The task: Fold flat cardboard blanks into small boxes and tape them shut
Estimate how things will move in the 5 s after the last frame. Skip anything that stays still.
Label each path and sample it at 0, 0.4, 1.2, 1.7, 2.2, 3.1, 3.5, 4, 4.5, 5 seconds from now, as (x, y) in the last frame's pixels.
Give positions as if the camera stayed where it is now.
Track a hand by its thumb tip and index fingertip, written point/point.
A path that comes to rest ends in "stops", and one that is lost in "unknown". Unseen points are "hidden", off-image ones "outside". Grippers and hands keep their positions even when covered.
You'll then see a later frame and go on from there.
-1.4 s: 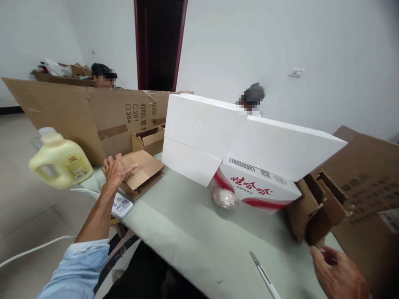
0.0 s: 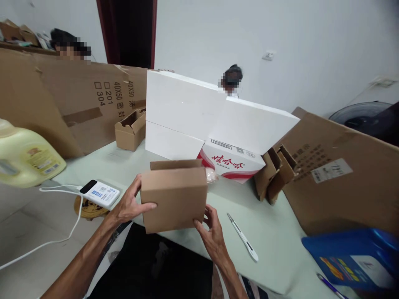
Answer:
small brown cardboard box: (175, 198) (184, 219) (189, 233) (186, 230) (186, 225) (185, 212) (183, 210) (184, 211) stops
strip of clear tape: hidden (190, 196) (194, 209) (193, 206) (194, 203) (214, 168) hidden hidden hidden hidden
left hand: (155, 201)/(152, 178) (153, 234)/(154, 221) (155, 233)/(155, 197) (157, 233)/(157, 192) (153, 231)/(166, 219) (152, 225)/(164, 210) (151, 224)/(163, 210) (151, 225)/(163, 210) (152, 224)/(164, 209) (148, 214)/(155, 207)
right hand: (194, 217)/(198, 204) (202, 241)/(208, 224) (215, 220)/(214, 203) (199, 208)/(195, 212) (202, 194)/(199, 200) (215, 167)/(213, 169) (207, 175)/(205, 176) (205, 178)/(205, 177) (205, 175)/(204, 171) (216, 178)/(214, 175)

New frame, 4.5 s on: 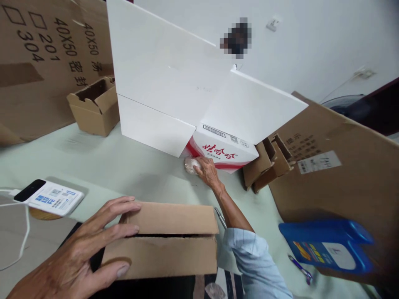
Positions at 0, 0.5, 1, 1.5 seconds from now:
small brown cardboard box: (163, 238) (164, 239) (164, 248) (163, 262)
left hand: (120, 248)/(138, 228) (109, 244)/(123, 229) (121, 268)/(150, 215) (86, 261)/(141, 226)
right hand: (194, 165)/(193, 160) (208, 172)/(205, 168) (208, 259)/(189, 230) outside/(201, 241)

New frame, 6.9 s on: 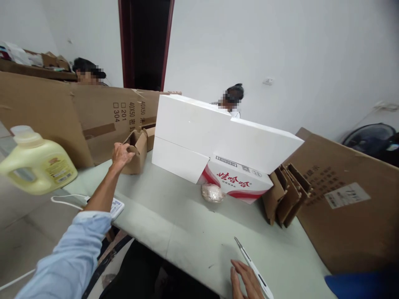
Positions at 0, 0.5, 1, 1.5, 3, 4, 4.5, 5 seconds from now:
small brown cardboard box: (134, 152) (165, 198) (184, 228) (185, 232) (185, 241) (190, 250) (190, 253) (189, 257)
strip of clear tape: hidden hidden hidden hidden (197, 236) (196, 248) (195, 254) (195, 252)
left hand: (134, 152)/(131, 149) (148, 212)/(150, 212) (147, 268)/(154, 281) (165, 211)/(163, 201) (158, 257)/(163, 231) (158, 264)/(179, 241) (157, 266)/(178, 244) (155, 271)/(178, 250)
right hand: (231, 269)/(229, 259) (222, 245)/(218, 239) (226, 236)/(220, 229) (211, 243)/(207, 231) (203, 258)/(203, 243) (195, 258)/(199, 258) (199, 256)/(196, 258) (200, 246)/(202, 255)

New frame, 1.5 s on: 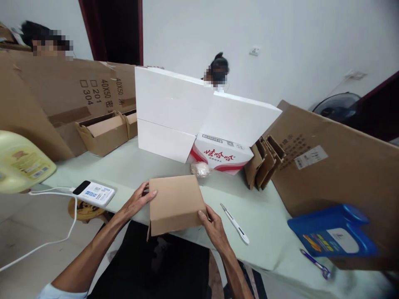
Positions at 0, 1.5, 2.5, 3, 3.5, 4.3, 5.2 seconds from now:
small brown cardboard box: (176, 204) (176, 211) (180, 218) (181, 220) (179, 222) (178, 224) (179, 228)
strip of clear tape: hidden (186, 205) (185, 215) (184, 220) (184, 217) (187, 212) (182, 206)
left hand: (156, 190)/(154, 182) (152, 227)/(155, 205) (153, 233)/(170, 211) (152, 234)/(169, 214) (151, 238)/(169, 218) (151, 239)/(170, 220) (158, 241)/(165, 221)
right hand: (200, 210)/(197, 201) (192, 221)/(192, 210) (185, 223)/(188, 222) (188, 220)/(186, 223) (187, 212)/(190, 219) (189, 211)/(192, 212) (192, 210)/(191, 205)

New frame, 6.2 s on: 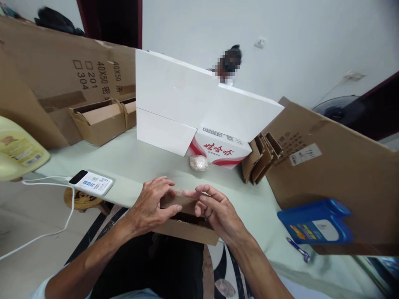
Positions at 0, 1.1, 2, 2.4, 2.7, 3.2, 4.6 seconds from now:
small brown cardboard box: (184, 218) (177, 214) (183, 213) (187, 215) (189, 215) (165, 190) (164, 184)
strip of clear tape: (185, 194) (181, 196) (182, 197) (201, 182) (216, 170) (217, 149) hidden
left hand: (176, 205)/(175, 198) (173, 203)/(171, 208) (175, 229)/(177, 200) (153, 237)/(181, 203) (149, 231)/(180, 204) (135, 200)/(159, 174) (141, 192)/(161, 169)
right hand: (198, 195)/(197, 191) (190, 195)/(190, 191) (187, 199)/(182, 200) (198, 186)/(193, 188) (221, 165)/(217, 168) (219, 149)/(217, 151) (200, 166)/(198, 165)

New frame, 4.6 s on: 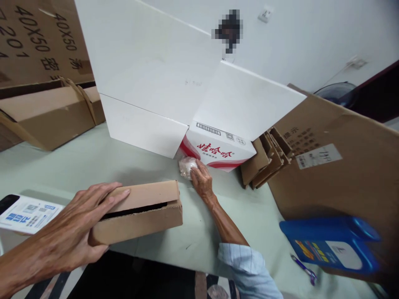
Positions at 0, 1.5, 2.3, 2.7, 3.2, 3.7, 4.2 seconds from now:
small brown cardboard box: (137, 212) (139, 211) (136, 216) (133, 224) (131, 227) (140, 225) (141, 234)
crumpled ball of clear tape: (188, 168) (193, 165) (194, 169) (197, 182) stops
left hand: (100, 229)/(130, 191) (103, 237)/(128, 196) (105, 242)/(114, 216) (97, 254)/(111, 230) (100, 224)/(123, 210) (68, 254)/(106, 215) (77, 253)/(78, 242)
right hand: (191, 172)/(189, 170) (195, 167)/(203, 160) (197, 164)/(204, 158) (194, 197)/(189, 193) (181, 241)/(158, 219) (179, 239)/(194, 231) (180, 244)/(188, 225)

